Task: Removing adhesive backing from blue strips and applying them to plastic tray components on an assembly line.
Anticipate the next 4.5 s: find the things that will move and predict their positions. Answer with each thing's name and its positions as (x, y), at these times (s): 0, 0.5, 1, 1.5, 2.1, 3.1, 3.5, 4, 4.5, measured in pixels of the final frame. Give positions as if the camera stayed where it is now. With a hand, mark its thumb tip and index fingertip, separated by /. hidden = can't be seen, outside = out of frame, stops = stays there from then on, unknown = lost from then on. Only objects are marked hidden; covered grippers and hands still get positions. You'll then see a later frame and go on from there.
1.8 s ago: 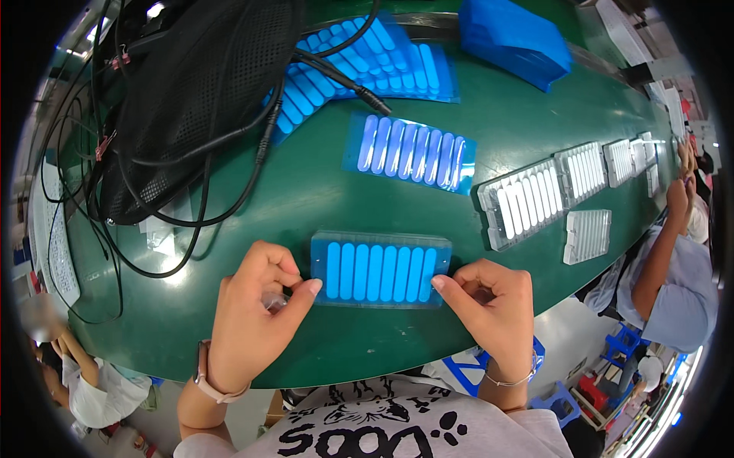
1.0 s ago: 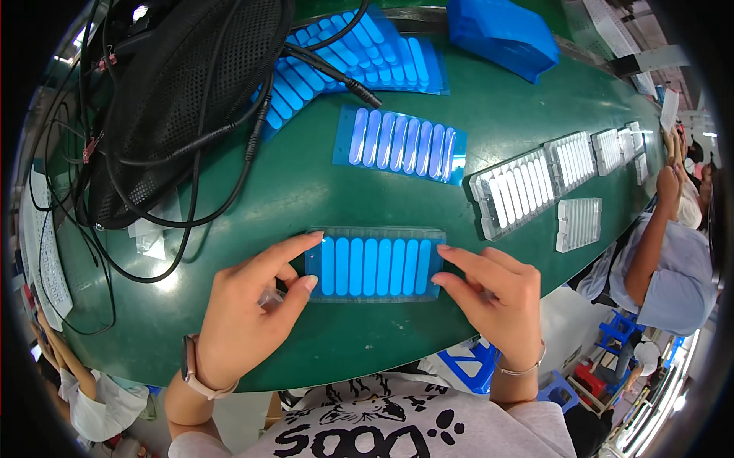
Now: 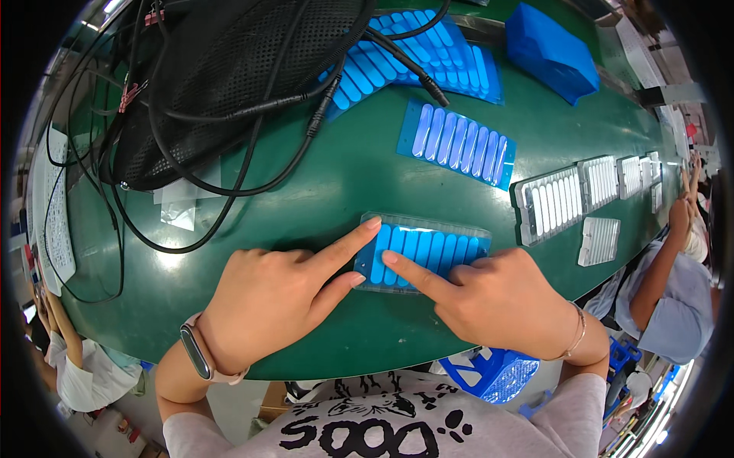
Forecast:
blue adhesive film sheet: (422, 255) (418, 259) (415, 258) (411, 256) (420, 252) (395, 245) (419, 250) stops
left hand: (339, 284)/(366, 227) (342, 282)/(366, 220) (395, 301)/(434, 253) (400, 305)/(435, 259) (363, 307)/(387, 252) (356, 299)/(351, 215) (388, 304)/(416, 258) (399, 308)/(428, 260) (421, 329)/(438, 244)
right hand: (450, 298)/(402, 262) (500, 295)/(456, 262) (496, 289)/(459, 257) (462, 279)/(483, 279) (471, 269)/(490, 277) (403, 260)/(430, 277) (483, 265)/(488, 278) stops

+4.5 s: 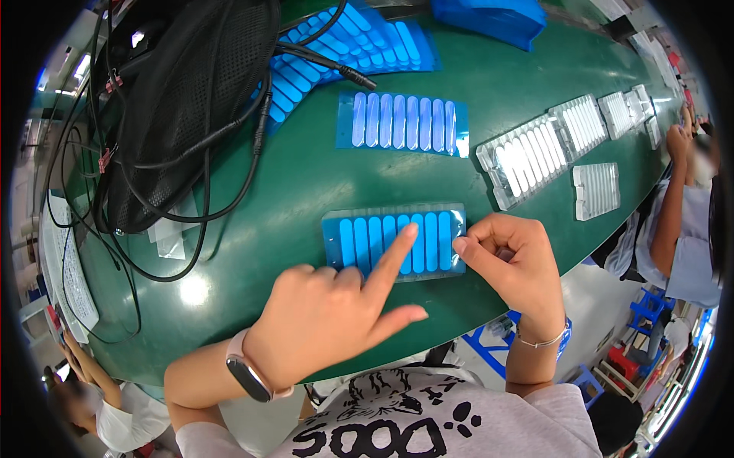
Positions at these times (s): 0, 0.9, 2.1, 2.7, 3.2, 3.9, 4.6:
blue adhesive film sheet: (395, 244) hidden (416, 110) stops
crumpled clear backing film: hidden hidden (281, 333) (168, 383) hidden hidden hidden
left hand: (407, 319)/(403, 230) (221, 232)/(245, 210) (257, 259)/(290, 291) (146, 375)/(164, 379) outside/(342, 452) (201, 357)/(211, 342) (170, 411)/(170, 407)
right hand: (460, 244)/(470, 257) (204, 288)/(219, 272) (323, 378)/(264, 338) (517, 246)/(509, 245) (421, 224)/(416, 195) (494, 145)/(494, 135) (497, 17)/(487, 1)

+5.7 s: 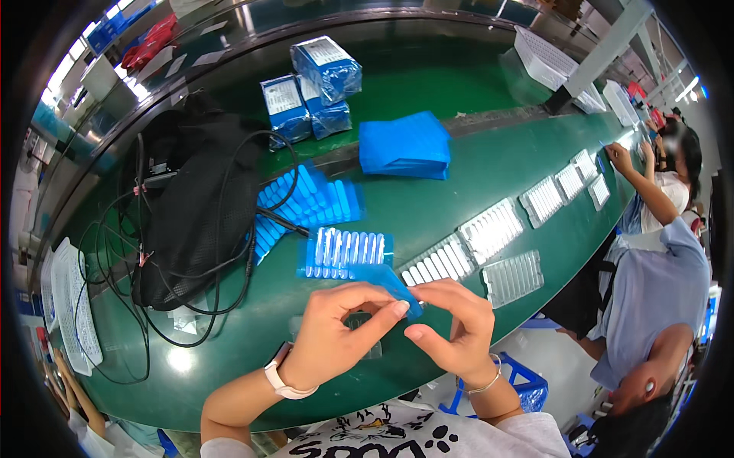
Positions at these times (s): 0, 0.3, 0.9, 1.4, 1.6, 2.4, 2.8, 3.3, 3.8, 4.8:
blue adhesive film sheet: (387, 283) (393, 283) (414, 296) (412, 296) (413, 292) (464, 350) (448, 366) (453, 378) (455, 372) (407, 399)
left hand: (398, 310)/(398, 305) (405, 310)/(406, 303) (362, 323)/(383, 301) (360, 313)/(350, 313) (359, 306)/(344, 310) (445, 330)/(469, 314) (435, 364)/(437, 355) (432, 374)/(439, 362) (434, 379)/(430, 362) (385, 400)/(374, 400)
right hand: (407, 321)/(413, 292) (416, 318)/(416, 295) (468, 282)/(456, 271) (472, 288)/(469, 275) (469, 293)/(472, 274) (470, 314)/(500, 301) (457, 351)/(457, 346) (452, 369)/(441, 360) (445, 365)/(447, 350) (443, 377)/(442, 369)

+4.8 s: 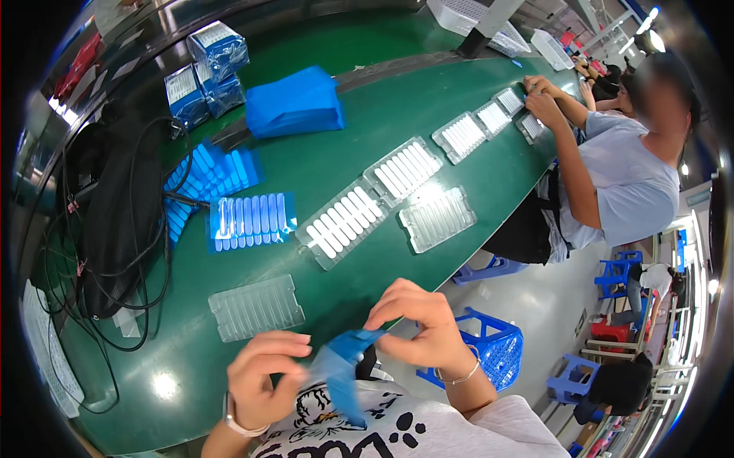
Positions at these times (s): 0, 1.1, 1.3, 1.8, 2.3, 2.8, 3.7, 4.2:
clear plastic slotted tray: (256, 307) (406, 242) (404, 250) stops
blue adhesive film sheet: (341, 366) (473, 295) (474, 292) (325, 296) (333, 336) (311, 325) (289, 341) (288, 339)
clear plastic tray with white strips: (342, 223) (342, 223) (344, 223) (285, 328) (280, 332) stops
clear backing film: (305, 378) hidden hidden hidden hidden hidden (248, 394) hidden
left hand: (313, 370)/(299, 371) (409, 289)/(363, 249) (347, 267)/(296, 217) (276, 363)/(239, 314) (301, 379)/(299, 342) (287, 366)/(294, 363) (264, 372)/(236, 366) (261, 367)/(231, 358)
right hand: (376, 337)/(370, 327) (469, 271)/(477, 265) (469, 268)/(480, 261) (356, 292)/(356, 281) (358, 320)/(354, 304) (352, 302)/(350, 295) (332, 327)/(340, 323) (333, 325)/(346, 324)

